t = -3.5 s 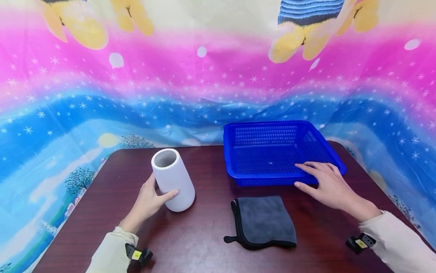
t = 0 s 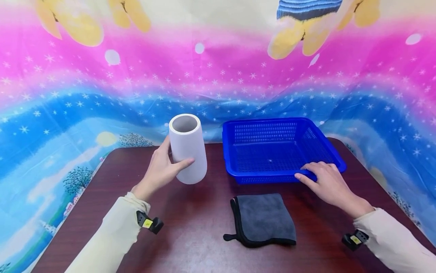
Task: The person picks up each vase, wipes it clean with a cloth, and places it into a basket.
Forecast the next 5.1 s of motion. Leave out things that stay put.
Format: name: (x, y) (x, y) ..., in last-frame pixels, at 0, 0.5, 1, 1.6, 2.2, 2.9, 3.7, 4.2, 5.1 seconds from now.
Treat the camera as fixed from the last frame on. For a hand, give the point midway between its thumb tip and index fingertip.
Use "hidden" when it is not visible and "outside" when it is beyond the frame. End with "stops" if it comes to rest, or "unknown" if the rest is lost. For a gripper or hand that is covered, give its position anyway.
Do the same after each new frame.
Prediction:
white ceramic vase: (188, 149) (199, 143) (216, 139) (232, 131) (250, 124) (267, 133) (270, 144) (268, 150) (268, 159)
left hand: (190, 147) (201, 140) (217, 134) (235, 126) (253, 122) (271, 132) (278, 145) (277, 150) (277, 158)

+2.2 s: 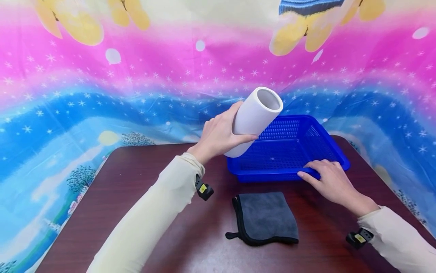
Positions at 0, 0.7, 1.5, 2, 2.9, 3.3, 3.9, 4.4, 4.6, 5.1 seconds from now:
white ceramic vase: (252, 122) (269, 131) (273, 142) (270, 148) (270, 157) (271, 160) stops
left hand: (255, 120) (273, 130) (280, 144) (280, 149) (280, 156) (279, 159) (279, 162) (279, 161) stops

